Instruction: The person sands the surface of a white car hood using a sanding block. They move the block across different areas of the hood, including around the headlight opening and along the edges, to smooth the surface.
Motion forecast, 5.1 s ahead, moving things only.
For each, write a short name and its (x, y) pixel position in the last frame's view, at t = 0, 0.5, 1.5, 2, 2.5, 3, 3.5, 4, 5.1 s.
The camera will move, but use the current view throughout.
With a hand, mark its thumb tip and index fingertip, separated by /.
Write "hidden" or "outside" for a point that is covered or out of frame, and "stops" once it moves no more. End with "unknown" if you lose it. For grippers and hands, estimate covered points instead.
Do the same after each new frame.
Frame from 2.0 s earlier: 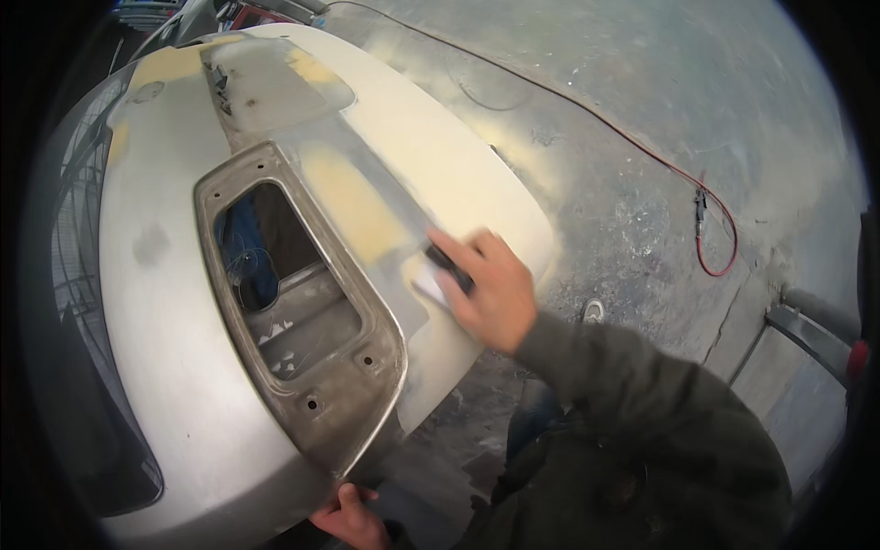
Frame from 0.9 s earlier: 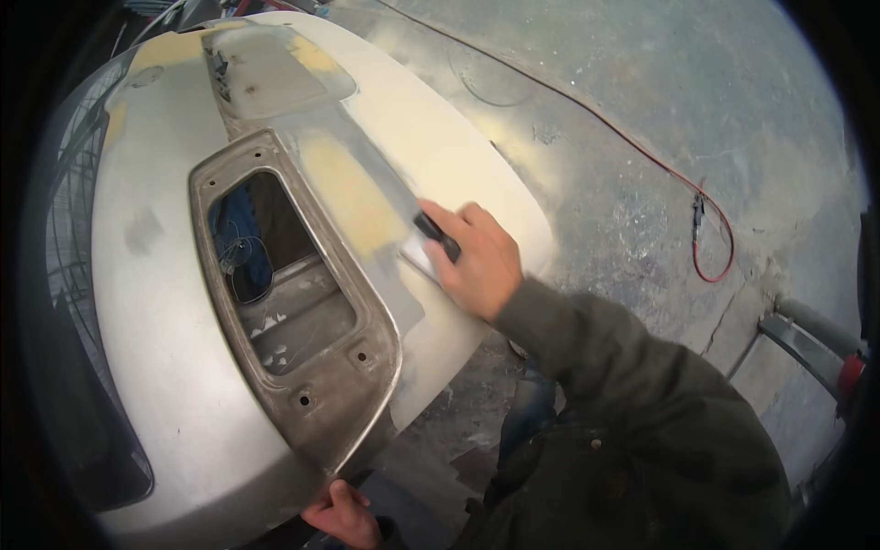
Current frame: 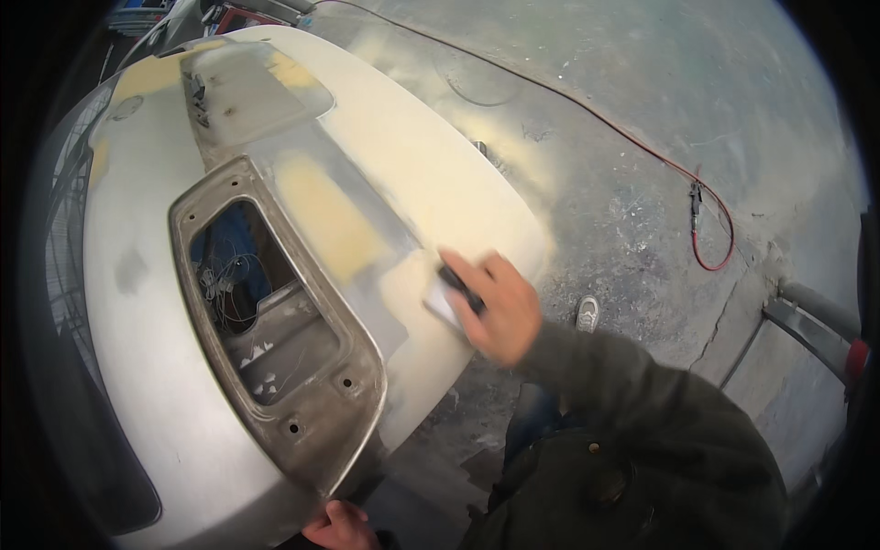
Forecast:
white sanding block with black handle: (461, 302) (460, 296) (450, 333) (403, 268) (451, 330) (430, 261) (454, 290) (455, 288) (508, 351)
white car hood panel with filler patches: (278, 256) (278, 254) (279, 259) (285, 249) (278, 260) (283, 254) (280, 258) (280, 257) (266, 275)
left hand: (321, 499)/(352, 511) (322, 503)/(344, 503) (321, 499)/(325, 481) (322, 492)/(323, 473) (323, 500)/(326, 483) (324, 497)/(327, 481) (320, 497)/(327, 481) (318, 500)/(326, 484) (293, 496)/(303, 485)
right hand: (458, 296)/(444, 254) (458, 288)/(444, 247) (446, 327)/(430, 287) (404, 261)/(390, 221) (443, 321)/(429, 280) (427, 251)/(418, 210) (454, 285)/(444, 243) (454, 285)/(442, 245) (505, 366)/(515, 316)

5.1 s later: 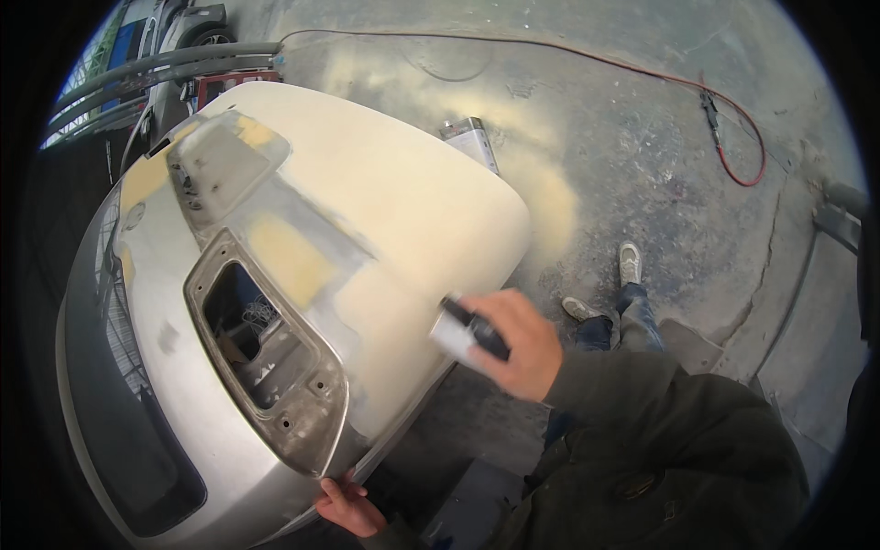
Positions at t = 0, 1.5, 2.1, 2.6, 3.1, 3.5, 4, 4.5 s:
white sanding block with black handle: (470, 335) (456, 349) (459, 359) (435, 338) (461, 346) (422, 302) (419, 313) (413, 287)
white car hood panel with filler patches: (272, 309) (253, 322) (250, 327) (247, 328) (257, 324) (268, 318) (288, 301) (299, 272)
left hand: (315, 480)/(331, 472) (303, 508)/(312, 490) (311, 508)/(315, 498) (298, 514)/(311, 498) (313, 514)/(325, 503) (333, 501)/(350, 494) (341, 491)/(372, 488) (370, 462)/(384, 464)
right hand: (474, 350)/(466, 300) (461, 371)/(459, 327) (453, 377)/(451, 334) (441, 368)/(437, 319) (463, 365)/(453, 319) (421, 314)/(405, 268) (413, 314)/(398, 269) (392, 285)/(385, 237)

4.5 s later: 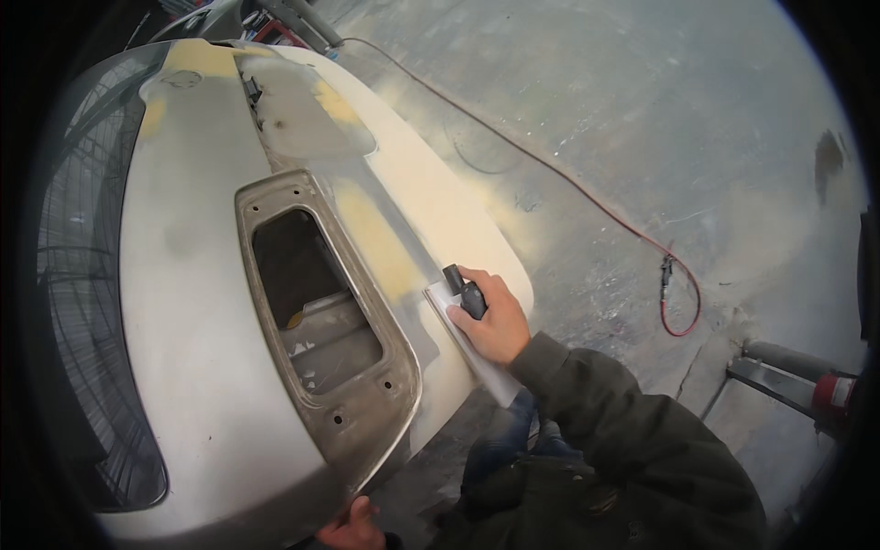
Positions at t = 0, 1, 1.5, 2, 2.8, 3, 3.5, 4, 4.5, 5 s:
white sanding block with black handle: (470, 327) (478, 321) (462, 343) (464, 343) (471, 335) (464, 358) (480, 318) (471, 359) (476, 318) (476, 352)
white car hood panel with filler patches: (330, 267) (334, 263) (328, 276) (326, 273) (324, 274) (323, 275) (324, 271) (316, 279) (326, 273) (317, 281)
left hand: (346, 494)/(356, 499) (341, 492)/(348, 493) (344, 500)/(361, 510) (344, 502)/(360, 510) (342, 504)/(359, 512) (343, 501)/(361, 512) (333, 501)/(352, 510) (337, 506)/(355, 515) (341, 508)/(337, 494) (336, 511)/(333, 501)
right hand: (451, 319)/(460, 276) (456, 316)/(463, 275) (448, 328)/(456, 286) (448, 337)/(453, 295) (456, 323)/(462, 284) (452, 340)/(456, 298) (460, 308)/(469, 274) (458, 340)/(465, 301) (465, 314)/(469, 275) (462, 339)/(462, 298)

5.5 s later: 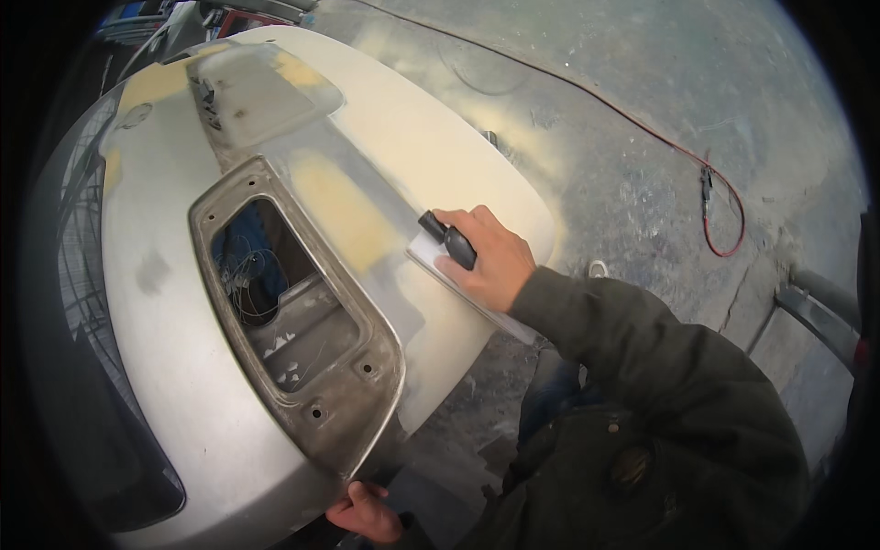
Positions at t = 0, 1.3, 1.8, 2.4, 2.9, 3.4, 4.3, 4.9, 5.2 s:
white sanding block with black handle: (461, 272) (454, 264) (453, 306) (476, 320) (479, 348) (424, 395) (482, 378) (483, 371) (445, 385)
white car hood panel with filler patches: (305, 256) (307, 251) (311, 283) (317, 297) (327, 299) (324, 293) (321, 278) (321, 270) (309, 268)
left hand: (350, 489)/(353, 473) (342, 487)/(347, 469) (335, 478)/(343, 456) (338, 462)/(347, 453) (327, 453)/(344, 456) (318, 450)/(331, 438) (315, 449)/(326, 429) (312, 451)/(319, 430) (303, 447)/(310, 426)
right hand: (445, 271)/(439, 227) (445, 271)/(440, 227) (437, 296)/(441, 251) (471, 304)/(491, 264) (464, 338)/(488, 300) (425, 389)/(445, 354) (459, 372)/(486, 340) (467, 366)/(494, 334) (443, 381)/(462, 344)

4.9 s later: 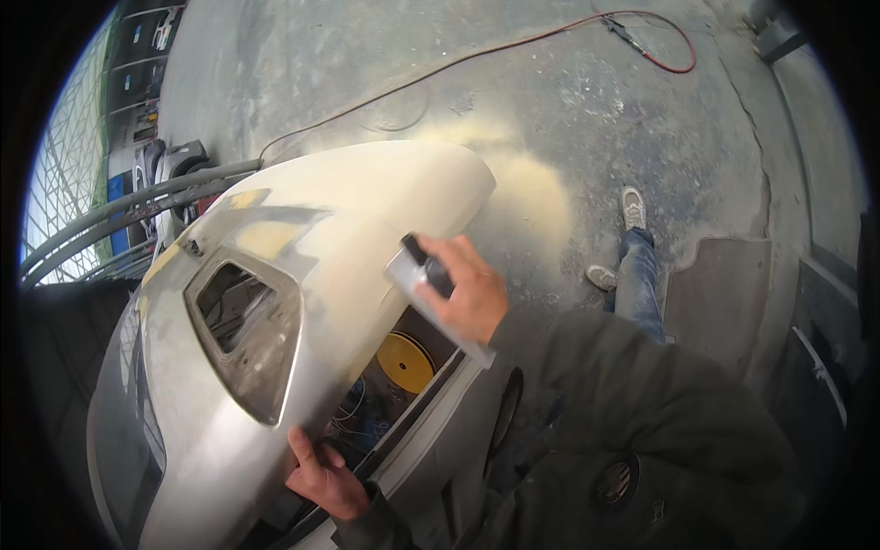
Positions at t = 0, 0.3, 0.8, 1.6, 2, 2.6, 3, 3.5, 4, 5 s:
white sanding block with black handle: (437, 294) (395, 324) (383, 244) (392, 269) (383, 272) (370, 269) (380, 295) (590, 255) (590, 244) (580, 277)
white car hood panel with filler patches: (261, 280) (257, 286) (258, 284) (247, 283) (243, 283) (249, 271) (234, 291) (258, 274) (250, 253) (250, 253)
left hand: (288, 434)/(309, 422) (286, 435)/(304, 424) (299, 445)/(315, 432) (322, 458)/(340, 458) (328, 452)/(346, 456) (332, 429)/(340, 427) (328, 409)/(336, 407) (339, 363)/(354, 357) (428, 341)/(427, 332) (596, 366)/(568, 313)
right hand: (415, 297)/(414, 249) (391, 320)/(383, 272) (372, 246)/(363, 210) (384, 274)/(364, 231) (368, 275)/(352, 235) (357, 279)/(343, 235) (371, 287)/(356, 244) (568, 227)/(586, 184) (579, 198)/(582, 190) (564, 234)/(547, 252)

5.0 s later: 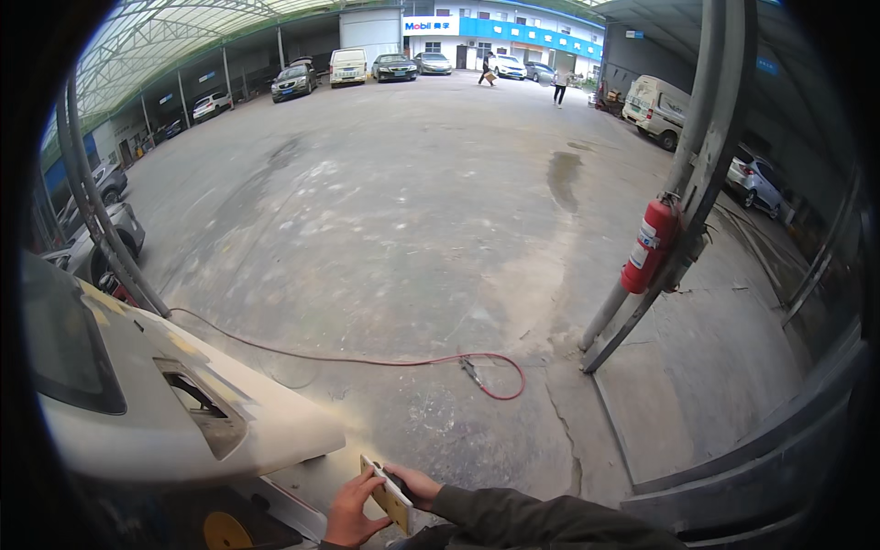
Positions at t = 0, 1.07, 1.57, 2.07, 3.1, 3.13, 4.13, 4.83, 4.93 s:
white sanding block with black handle: (388, 492) (357, 509) (285, 484) (268, 481) (263, 471) (274, 470) (294, 477) (304, 473) (290, 478)
left hand: (391, 520)/(376, 480) (240, 484)/(242, 484) (199, 472)/(216, 482) (197, 473)/(214, 489) (192, 477)/(211, 499) (191, 477)/(211, 499) (183, 478)/(197, 492) stops
right hand: (382, 466)/(371, 478) (357, 508)/(362, 490) (284, 491)/(286, 472) (273, 492)/(273, 471) (277, 484)/(272, 463) (279, 484)/(275, 463) (296, 479)/(293, 461) (299, 479)/(298, 465) (291, 481)/(289, 466)

